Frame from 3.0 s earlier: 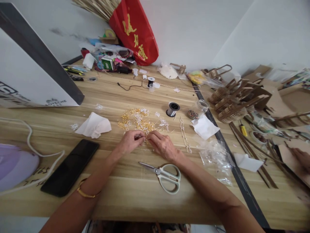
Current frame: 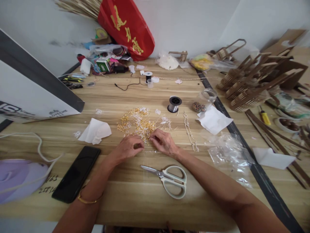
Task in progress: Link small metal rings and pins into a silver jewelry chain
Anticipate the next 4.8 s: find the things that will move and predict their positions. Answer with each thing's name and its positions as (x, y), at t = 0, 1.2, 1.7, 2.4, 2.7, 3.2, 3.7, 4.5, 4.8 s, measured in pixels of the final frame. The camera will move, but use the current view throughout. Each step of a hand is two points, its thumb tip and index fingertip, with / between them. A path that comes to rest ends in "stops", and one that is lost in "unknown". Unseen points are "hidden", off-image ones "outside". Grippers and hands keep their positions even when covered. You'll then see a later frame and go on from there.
small silver pin-and-ring chain piece: (149, 138) (148, 138) (146, 145) stops
right hand: (152, 139)/(150, 140) (151, 139)/(149, 140) (148, 147)/(147, 147) (148, 148)/(147, 148) (149, 148)/(148, 148) (149, 149)/(148, 150) (149, 147)/(148, 147) stops

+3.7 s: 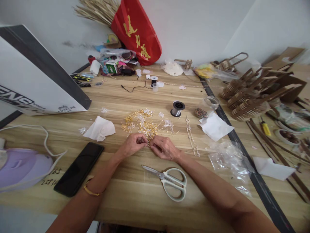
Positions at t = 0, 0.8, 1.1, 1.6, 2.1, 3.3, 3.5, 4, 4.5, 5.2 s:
small silver pin-and-ring chain piece: (149, 145) (149, 145) (149, 145) (148, 145) (148, 144) (148, 145) (148, 143) (147, 142) (149, 141) (151, 138)
left hand: (148, 145)/(147, 145) (148, 145)/(147, 145) (148, 145)/(147, 145) (148, 146)/(147, 145) (148, 146)/(148, 144) (148, 143)/(146, 142) (147, 142)/(145, 141) (148, 142)/(145, 140) (144, 137)/(145, 138) (147, 140)/(148, 141)
right hand: (152, 147)/(151, 148) (151, 147)/(151, 147) (151, 147)/(151, 147) (151, 147)/(151, 147) (151, 147)/(151, 147) (150, 148)/(149, 146) (150, 148)/(149, 145) (150, 146)/(149, 146) (151, 143)/(149, 144) (153, 139)/(152, 139)

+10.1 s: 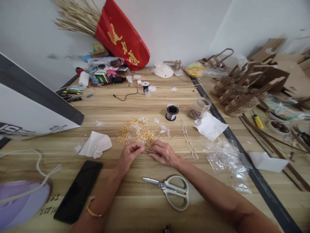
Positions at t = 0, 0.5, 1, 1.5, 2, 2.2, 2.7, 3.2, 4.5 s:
small silver pin-and-ring chain piece: (147, 151) (148, 151) (148, 151) (148, 150) (149, 149) (151, 148) (151, 147) (153, 143) (154, 143)
left hand: (145, 149)/(143, 152) (146, 149)/(144, 152) (146, 149)/(145, 152) (147, 151)/(146, 152) (147, 150)/(147, 150) (149, 155)/(150, 156) (146, 151)/(148, 153) (144, 147)/(146, 147) (149, 149)/(150, 151)
right hand: (150, 155)/(148, 152) (151, 152)/(149, 153) (150, 152)/(148, 152) (151, 151)/(149, 152) (152, 151)/(150, 151) (153, 149)/(151, 149) (154, 147)/(152, 148) (155, 144)/(154, 145) (155, 144)/(154, 145)

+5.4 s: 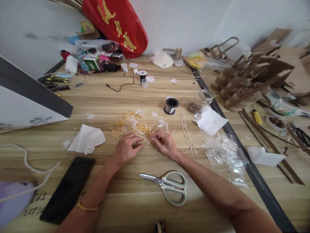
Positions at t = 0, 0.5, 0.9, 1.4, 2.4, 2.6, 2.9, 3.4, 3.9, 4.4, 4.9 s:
small silver pin-and-ring chain piece: (151, 138) (151, 138) (151, 138) (150, 139) (147, 145) (146, 147) (145, 148) (146, 146) stops
left hand: (143, 144)/(143, 142) (143, 144)/(145, 145) (142, 140)/(144, 140) (142, 141)/(144, 141) (137, 139)/(138, 139) (136, 140)/(137, 141) (137, 142)/(138, 142) (138, 141)/(139, 143) (140, 143)/(141, 143) (140, 142)/(141, 144) (140, 141)/(141, 142)
right hand: (152, 139)/(151, 140) (152, 139)/(151, 140) (152, 139)/(150, 140) (152, 139)/(151, 140) (149, 144)/(149, 146) (149, 148)/(147, 149) (148, 149)/(146, 149) (149, 147)/(147, 148) stops

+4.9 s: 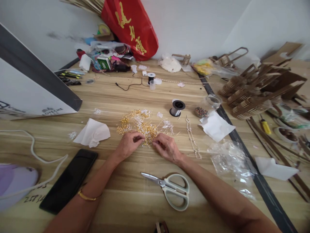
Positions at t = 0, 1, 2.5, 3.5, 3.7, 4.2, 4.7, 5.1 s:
left hand: (144, 139)/(145, 140) (144, 139)/(145, 140) (143, 135)/(145, 133) (138, 134)/(140, 134) (139, 135)/(141, 135) (142, 137)/(145, 137) (141, 137)/(144, 136) (143, 139)/(144, 141)

